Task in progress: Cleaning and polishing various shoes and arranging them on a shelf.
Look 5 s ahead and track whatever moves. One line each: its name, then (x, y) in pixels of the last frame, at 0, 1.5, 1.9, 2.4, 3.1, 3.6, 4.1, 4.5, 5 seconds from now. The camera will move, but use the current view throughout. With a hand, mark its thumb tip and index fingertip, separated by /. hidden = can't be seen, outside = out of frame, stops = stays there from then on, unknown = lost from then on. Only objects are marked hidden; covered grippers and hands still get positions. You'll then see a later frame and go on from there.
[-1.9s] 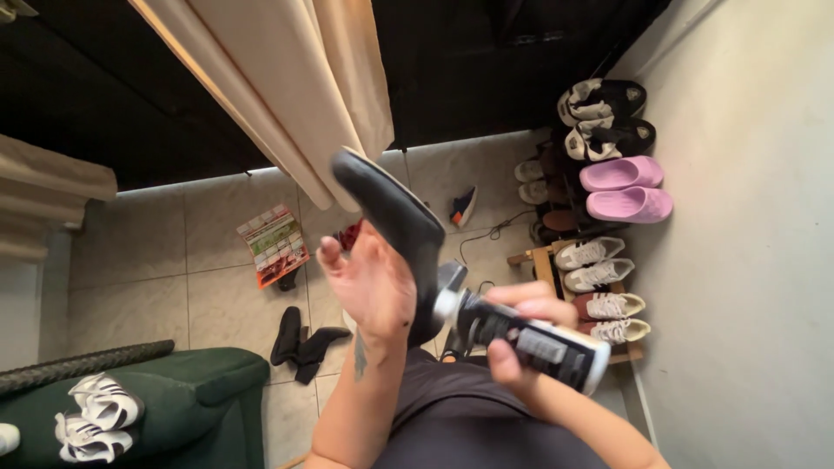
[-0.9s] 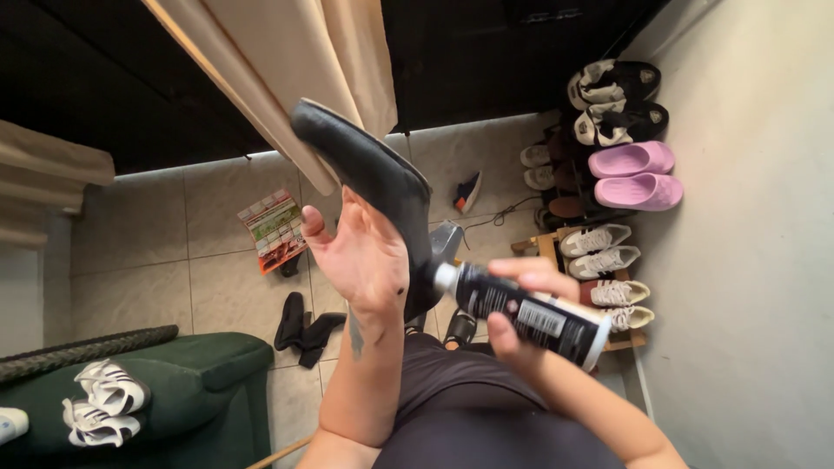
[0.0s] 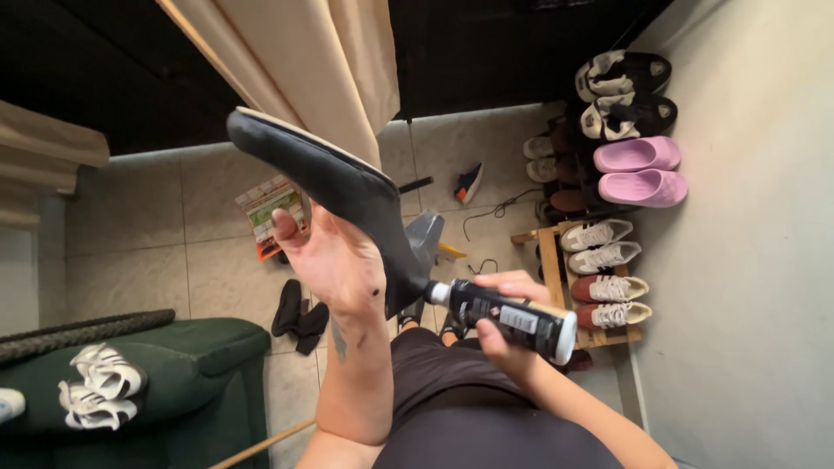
black high-heeled pump: (361, 199) (370, 257) (430, 321) (416, 337) (414, 329) (409, 327) (394, 189) (348, 252) (378, 208)
black shoe polish bottle: (503, 318) (592, 296) (535, 295) (502, 311) (511, 316) (515, 312) (571, 291) (556, 274) (526, 280)
left hand: (281, 218)/(304, 176) (401, 272)/(359, 226) (337, 318)/(425, 318) (353, 361)/(424, 353) (322, 363)/(406, 348) (296, 316)/(382, 306) (324, 205)/(380, 180) (306, 264)/(319, 235) (316, 215)/(345, 186)
right hand: (481, 322)/(510, 286) (550, 289)/(600, 256) (501, 301)/(544, 256) (477, 317)/(491, 283) (469, 306)/(507, 288) (490, 307)/(520, 288) (549, 295)/(585, 264) (554, 277)/(561, 251) (515, 284)/(532, 251)

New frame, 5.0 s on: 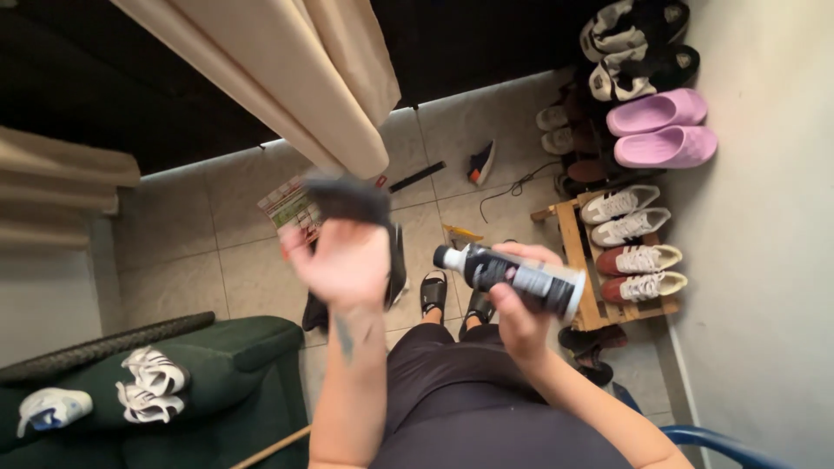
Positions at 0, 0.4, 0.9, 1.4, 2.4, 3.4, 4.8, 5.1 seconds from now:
black high-heeled pump: (358, 211) (342, 219) (344, 176) (369, 151) (406, 172) (391, 181) (392, 222) (433, 284)
black shoe polish bottle: (515, 278) (531, 276) (560, 274) (492, 255) (549, 262) (498, 282) (605, 308) (774, 290)
left hand: (294, 225)/(321, 191) (376, 234)/(368, 196) (374, 208)/(378, 194) (394, 189)/(386, 145) (416, 215)/(412, 166) (423, 219)/(426, 186) (358, 197)/(360, 167) (392, 248)/(413, 243)
right hand: (502, 283)/(520, 247) (511, 280)/(535, 249) (534, 283)/(579, 242) (455, 250)/(509, 237) (506, 268)/(576, 238) (462, 262)/(502, 258) (578, 318)/(622, 277) (774, 313)/(813, 268)

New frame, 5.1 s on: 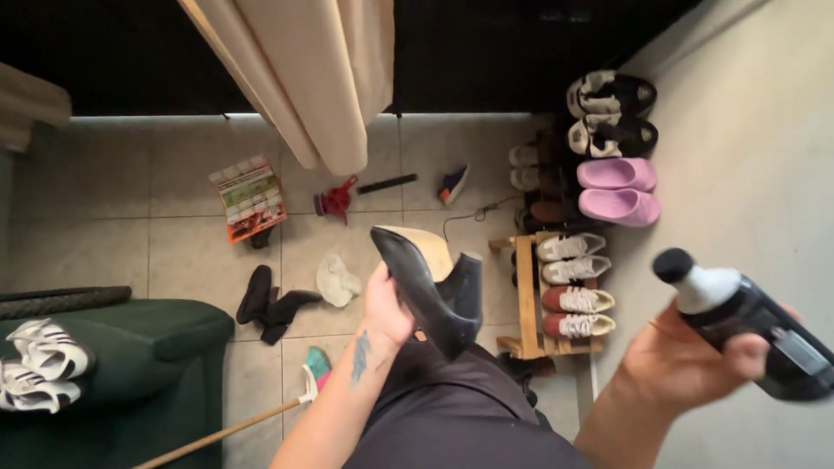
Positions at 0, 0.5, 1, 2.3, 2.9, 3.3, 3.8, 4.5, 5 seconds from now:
black high-heeled pump: (427, 287) (438, 281) (419, 258) (426, 278) (413, 281) (416, 280) (410, 275) (424, 281) (434, 289)
black shoe polish bottle: (749, 328) (695, 320) (534, 307) (574, 291) (493, 301) (490, 308) (488, 317) (507, 324) (539, 269)
left hand: (392, 245)/(414, 244) (394, 266)/(446, 267) (417, 282)/(445, 265) (403, 289)/(440, 288) (428, 327)/(439, 311) (432, 335)/(448, 312) (429, 333)/(437, 322) (417, 326)/(435, 300) (417, 326)/(435, 306)
right hand: (752, 346)/(778, 314) (689, 326)/(711, 301) (512, 307)/(540, 281) (541, 292)/(568, 272) (465, 310)/(474, 282) (460, 327)/(468, 294) (464, 329)/(468, 300) (478, 339)/(492, 307) (507, 277)/(523, 252)

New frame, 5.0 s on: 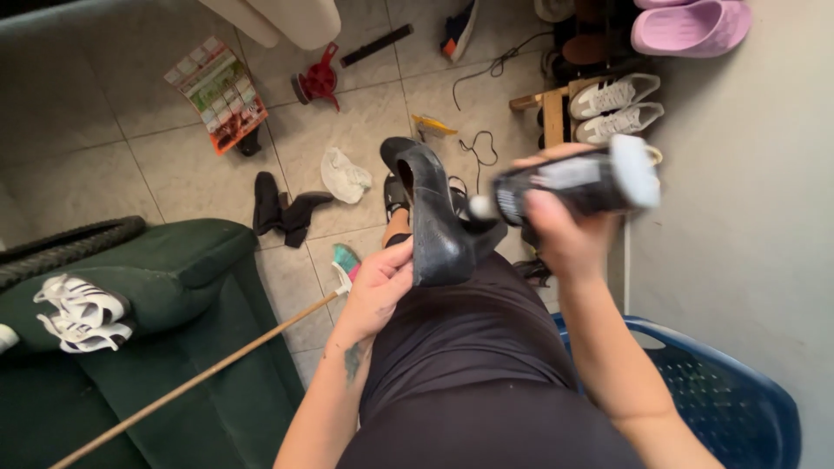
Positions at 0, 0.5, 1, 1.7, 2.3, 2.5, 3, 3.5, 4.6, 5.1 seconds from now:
black high-heeled pump: (434, 215) (433, 207) (442, 218) (449, 229) (430, 220) (414, 202) (472, 191) (506, 181) (544, 153) (543, 151)
black shoe polish bottle: (571, 186) (559, 244) (598, 211) (604, 269) (699, 188) (723, 215) (737, 295) (656, 291) (575, 253) (581, 251)
left hand: (418, 266)/(439, 235) (426, 270)/(447, 242) (425, 290)/(446, 272) (429, 319)/(453, 303) (428, 266)/(444, 237) (438, 245)/(449, 204) (495, 227)/(503, 219) (535, 197)/(537, 199) (549, 167)/(550, 164) (558, 162)/(560, 150)
right hand: (525, 203)/(547, 161) (521, 255)/(549, 213) (542, 230)/(566, 189) (560, 277)/(584, 228) (672, 184)/(698, 160) (715, 209)/(731, 192) (738, 290)/(743, 283) (660, 290)/(661, 285) (589, 256)/(578, 252) (595, 255)/(586, 249)

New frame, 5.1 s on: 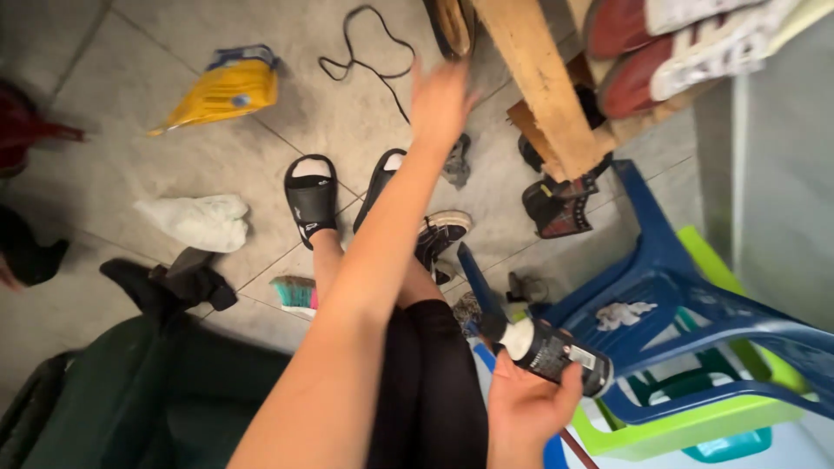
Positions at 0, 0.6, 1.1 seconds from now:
black shoe polish bottle: (553, 354) outside outside
left hand: (466, 92)/(459, 63) (305, 425)/(308, 422) outside
right hand: (580, 365)/(564, 333) outside outside

